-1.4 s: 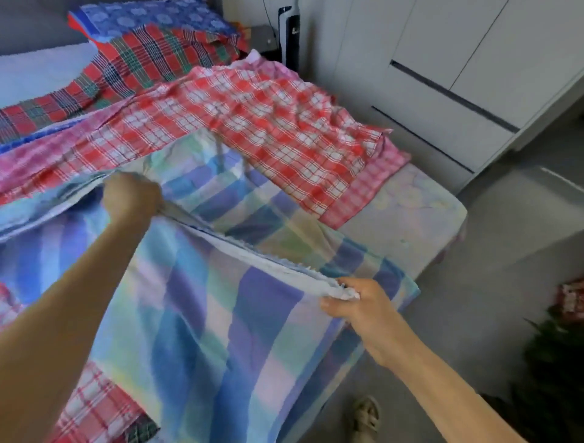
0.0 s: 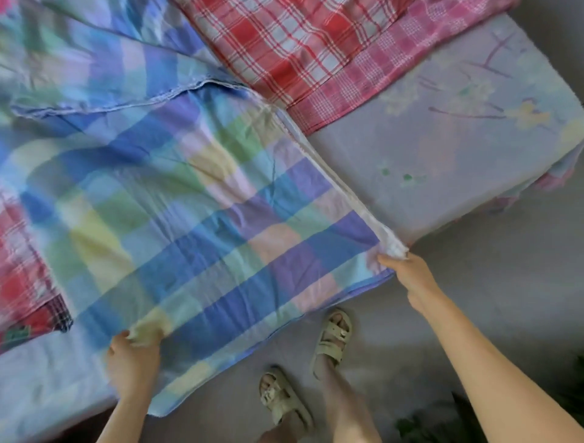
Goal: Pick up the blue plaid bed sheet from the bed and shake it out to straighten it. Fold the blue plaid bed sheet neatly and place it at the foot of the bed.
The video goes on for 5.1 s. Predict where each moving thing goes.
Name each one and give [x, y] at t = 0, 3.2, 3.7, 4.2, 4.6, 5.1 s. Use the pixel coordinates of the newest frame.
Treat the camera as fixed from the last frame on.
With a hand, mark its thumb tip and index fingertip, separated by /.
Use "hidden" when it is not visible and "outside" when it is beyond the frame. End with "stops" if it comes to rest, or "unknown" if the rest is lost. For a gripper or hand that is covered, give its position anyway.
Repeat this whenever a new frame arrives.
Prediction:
blue plaid bed sheet: [187, 196] hidden [139, 188] [164, 200] stops

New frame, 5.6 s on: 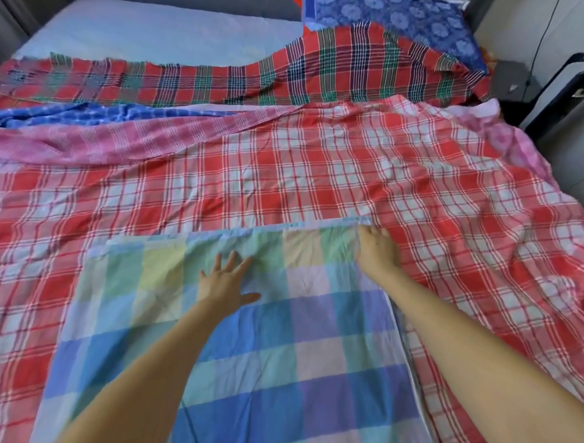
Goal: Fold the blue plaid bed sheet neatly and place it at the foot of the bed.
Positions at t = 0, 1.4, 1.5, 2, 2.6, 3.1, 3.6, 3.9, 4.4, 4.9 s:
blue plaid bed sheet: [251, 365] [270, 335] [272, 338] [224, 375] [220, 396] [245, 354] [266, 334] [266, 334] [283, 350] [251, 371]
left hand: [260, 293]/[249, 253] [291, 247]/[279, 222] [294, 235]/[293, 218] [285, 323]/[297, 299] [283, 352]/[313, 325] [338, 225]/[334, 233] [372, 197]/[342, 215] [386, 213]/[344, 216] [374, 190]/[362, 196] [320, 247]/[327, 247]
right hand: [363, 244]/[360, 223] [346, 254]/[355, 261] [343, 262]/[348, 258] [343, 324]/[333, 322] [357, 375]/[346, 376] [361, 277]/[372, 267] [366, 235]/[383, 248] [368, 235]/[385, 248] [361, 278]/[370, 285] [365, 327]/[368, 311]

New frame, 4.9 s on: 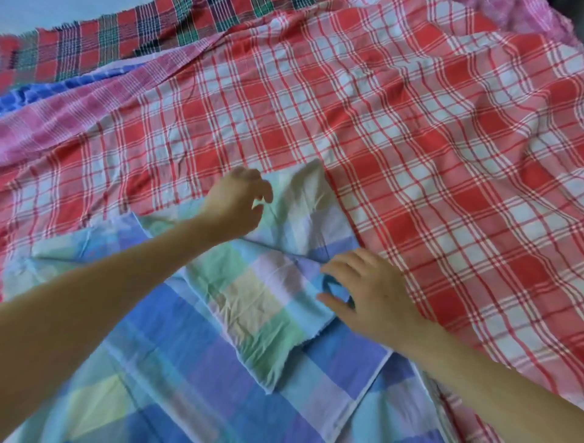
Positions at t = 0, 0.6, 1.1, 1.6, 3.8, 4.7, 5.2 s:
blue plaid bed sheet: [233, 352] [222, 318] [228, 313] [227, 366] hidden outside outside
left hand: [258, 203]/[268, 201] [192, 231]/[187, 211] [175, 206]/[168, 210] [161, 432]/[204, 391] unknown
right hand: [318, 291]/[324, 269] [330, 160]/[331, 172] [326, 159]/[329, 156] outside/[269, 439] unknown

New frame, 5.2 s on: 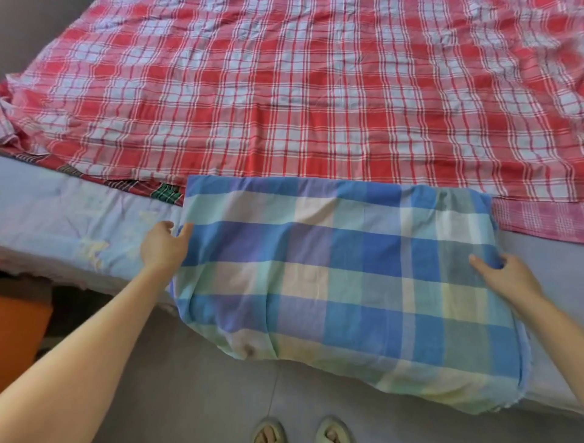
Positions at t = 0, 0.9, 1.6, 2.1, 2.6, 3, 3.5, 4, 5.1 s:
blue plaid bed sheet: [342, 279] hidden [335, 154] [332, 161] [328, 156] [327, 155] [313, 173] [324, 164] [327, 172]

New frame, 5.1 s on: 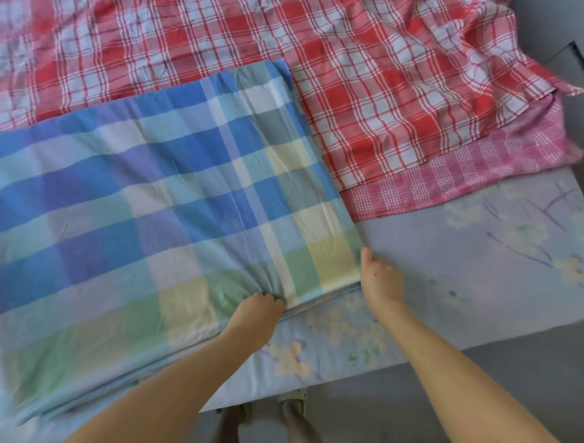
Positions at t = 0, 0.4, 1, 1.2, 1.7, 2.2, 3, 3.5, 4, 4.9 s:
blue plaid bed sheet: [169, 233] [178, 226] [116, 244] [25, 249] [51, 257] [61, 262] [7, 312] outside outside [138, 437]
left hand: [266, 311]/[275, 301] [139, 307]/[137, 319] [91, 379]/[85, 382] outside/[16, 372] [19, 340]/outside [23, 372]/outside outside outside outside outside
right hand: [375, 275]/[369, 268] [364, 253]/[378, 242] [217, 241]/[202, 226] outside [54, 314]/[73, 306] [111, 293]/[123, 280] [123, 371]/[133, 368] [91, 323]/[76, 338] [73, 277]/[48, 284] outside

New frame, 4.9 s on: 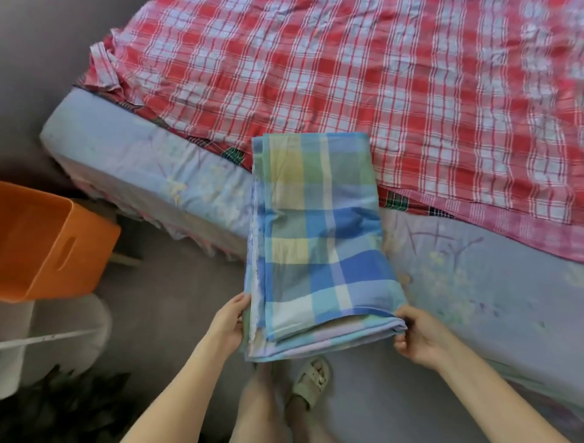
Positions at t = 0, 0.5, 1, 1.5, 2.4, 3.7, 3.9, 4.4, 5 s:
blue plaid bed sheet: [318, 247] [315, 244] [317, 234] [309, 172] [308, 169] [313, 170] [311, 160] [361, 113] [332, 178]
left hand: [251, 294]/[260, 297] [257, 284]/[271, 292] [251, 280]/[261, 287] [255, 130]/[260, 139] [290, 115]/[272, 124] [268, 132]/[262, 129] [312, 155]/[313, 147] [344, 93]/[341, 94] [264, 159]/[263, 172]
right hand: [391, 320]/[395, 319] [372, 314]/[364, 312] unknown

